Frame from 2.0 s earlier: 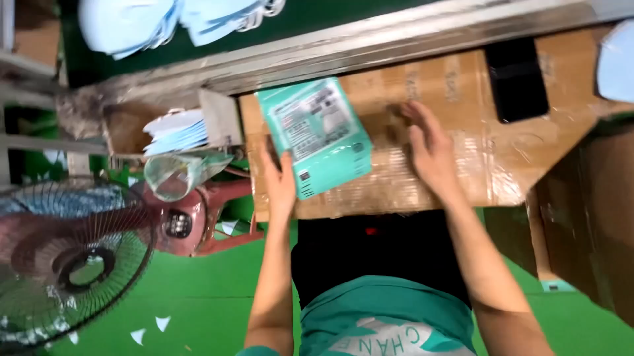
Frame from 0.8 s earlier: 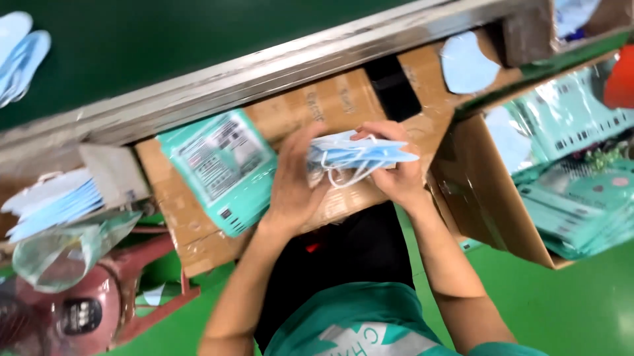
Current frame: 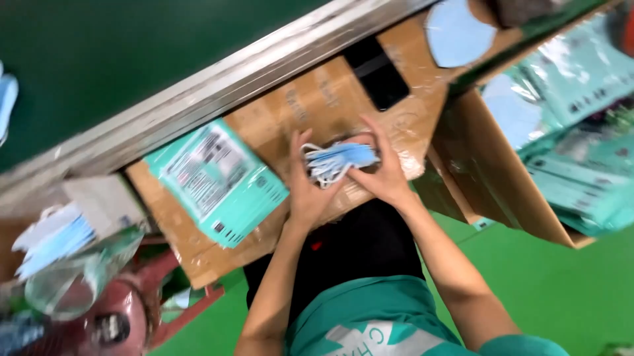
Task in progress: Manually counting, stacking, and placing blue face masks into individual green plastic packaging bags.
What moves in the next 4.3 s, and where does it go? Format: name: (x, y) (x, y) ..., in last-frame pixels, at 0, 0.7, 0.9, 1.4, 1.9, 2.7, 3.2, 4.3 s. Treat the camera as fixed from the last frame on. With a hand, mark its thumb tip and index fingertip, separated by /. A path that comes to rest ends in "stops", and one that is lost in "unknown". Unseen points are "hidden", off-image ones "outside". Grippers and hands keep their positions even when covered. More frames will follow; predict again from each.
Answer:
stack of blue face masks: (342, 160) (343, 139) (278, 186) (258, 206) (272, 193) (272, 154) (243, 179) (316, 224)
green plastic packaging bag: hidden (187, 199) (188, 196) (177, 199) (186, 187) (227, 149) (235, 193) (313, 222)
left hand: (345, 170)/(298, 128) (240, 213)/(236, 201) (232, 210)/(232, 196) (235, 204)/(228, 195) (276, 214)/(270, 206) (274, 182)/(269, 166) (285, 201)/(287, 193) (267, 205)/(271, 196)
right hand: (343, 170)/(362, 113) (361, 127)/(354, 114) (295, 165)/(285, 151) (269, 186)/(263, 166) (284, 181)/(283, 165) (306, 176)/(296, 167) (284, 201)/(278, 196) (356, 170)/(356, 168)

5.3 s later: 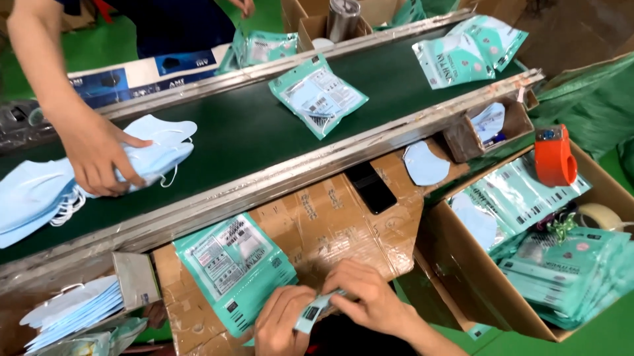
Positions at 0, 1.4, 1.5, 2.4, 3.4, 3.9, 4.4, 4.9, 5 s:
green plastic packaging bag: (315, 311) (339, 151) stops
stack of blue face masks: hidden (94, 162) (94, 162) (303, 209) (359, 251) (344, 252) (336, 252) (333, 253) (329, 251)
right hand: (328, 301)/(330, 291) (211, 193)/(200, 190) (194, 200)/(183, 194) (357, 223)/(370, 188) (359, 261)/(370, 216) (379, 246)/(371, 233) (364, 256)/(362, 246) (363, 260)/(359, 250) (364, 263)/(362, 245)

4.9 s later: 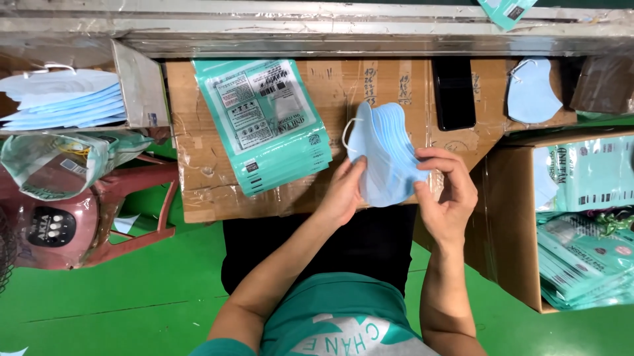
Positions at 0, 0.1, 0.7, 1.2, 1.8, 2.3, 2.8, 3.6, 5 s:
stack of blue face masks: (386, 153) (383, 149) (414, 161) (319, 150) (356, 161) (368, 146) (365, 129) (334, 187) (326, 200)
green plastic packaging bag: hidden hidden hidden (258, 103) (328, 114) (342, 106) (367, 129) (366, 188) (349, 205)
left hand: (362, 159)/(374, 151) (358, 159)/(363, 147) (374, 169)/(370, 137) (280, 146)/(284, 134) (347, 181)/(352, 168) (344, 161)/(339, 146) (392, 234)/(396, 221) (299, 170)/(299, 149) (332, 185)/(332, 181)
right hand: (418, 176)/(422, 165) (417, 180)/(428, 161) (409, 172)/(415, 150) (345, 140)/(345, 124) (361, 155)/(371, 142) (389, 157)/(397, 137) (409, 173)/(408, 161) (419, 185)/(431, 172) (393, 200)/(400, 192)

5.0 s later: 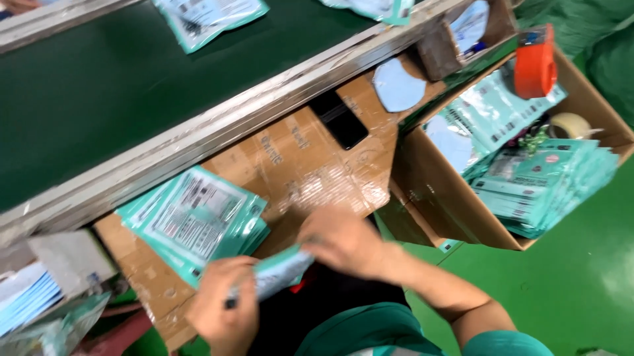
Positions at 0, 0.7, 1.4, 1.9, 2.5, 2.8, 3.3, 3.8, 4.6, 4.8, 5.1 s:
stack of green packaging bags: (196, 222) (208, 233) (217, 223) (193, 234) stops
stack of blue face masks: (277, 274) (298, 39) (298, 39) (298, 39) (298, 39) hidden hidden hidden hidden hidden hidden
green plastic packaging bag: (274, 274) (289, 55) (289, 55) (289, 55) (289, 55) (289, 55) hidden hidden hidden hidden hidden
stack of blue face masks: hidden outside outside (44, 128) (307, 191) (310, 202) (295, 203) (291, 216) (288, 213) (289, 212) (291, 202)
left hand: (248, 268)/(245, 266) (170, 276)/(139, 270) (187, 240)/(159, 233) (65, 150)/(42, 117) (276, 207)/(276, 178) (311, 221)/(270, 183) (281, 214)/(288, 201) (289, 222)/(305, 213) (281, 223)/(293, 205) (282, 223)/(292, 207) (287, 223)/(277, 209)
right hand: (306, 248)/(306, 239) (244, 187)/(235, 160) (240, 212)/(242, 184) (276, 206)/(270, 195) (297, 197)/(304, 162) (314, 216)/(324, 163) (350, 179)/(345, 152) (313, 218)/(309, 207) (321, 214)/(307, 213) (323, 212)/(311, 207) (325, 201)/(326, 160)

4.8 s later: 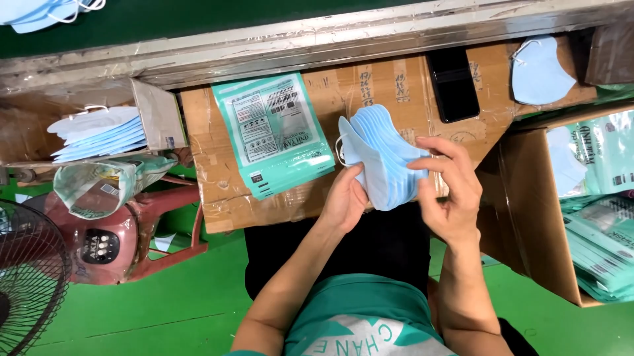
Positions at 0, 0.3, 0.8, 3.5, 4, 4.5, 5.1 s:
stack of blue face masks: (382, 158) (382, 148) (396, 149) hidden hidden (356, 204) (401, 132)
green plastic packaging bag: hidden hidden hidden (399, 140) (403, 165) (352, 199) (366, 228)
left hand: (358, 164)/(373, 152) (364, 166)/(359, 147) (379, 160)/(373, 126) unknown
right hand: (420, 175)/(414, 164) (428, 164)/(463, 121) (404, 161)/(420, 127) (437, 174)/(434, 152) (459, 182)/(466, 166) (401, 186)/(407, 178) (385, 225)/(380, 215)

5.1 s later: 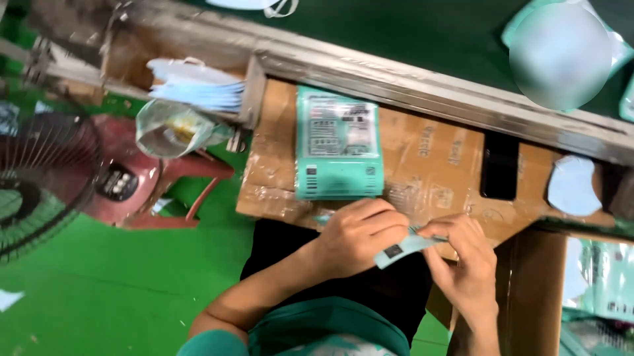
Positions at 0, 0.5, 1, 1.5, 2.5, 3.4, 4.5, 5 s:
stack of blue face masks: (441, 174) (487, 138) (543, 0) (543, 0) hidden hidden hidden hidden
green plastic packaging bag: (396, 242) (497, 135) (537, 4) (537, 4) (537, 4) (537, 4) hidden hidden
stack of blue face masks: hidden hidden outside outside (533, 176) (479, 185) (392, 167) (426, 176)
green plastic packaging bag: hidden hidden hidden hidden hidden hidden (341, 120) (388, 140)
left hand: (398, 242)/(401, 231) (334, 166)/(313, 128) (318, 150)/(292, 121) (351, 59)/outside (468, 192)/(496, 165) (435, 209)/(444, 156) (355, 163)/(359, 153) (391, 191)/(397, 181)
right hand: (419, 243)/(421, 232) (516, 168)/(517, 171) (401, 154)/(393, 144) (405, 160)/(400, 145) (477, 189)/(504, 169) (436, 203)/(498, 174) (391, 171)/(395, 154) (407, 182)/(416, 173)

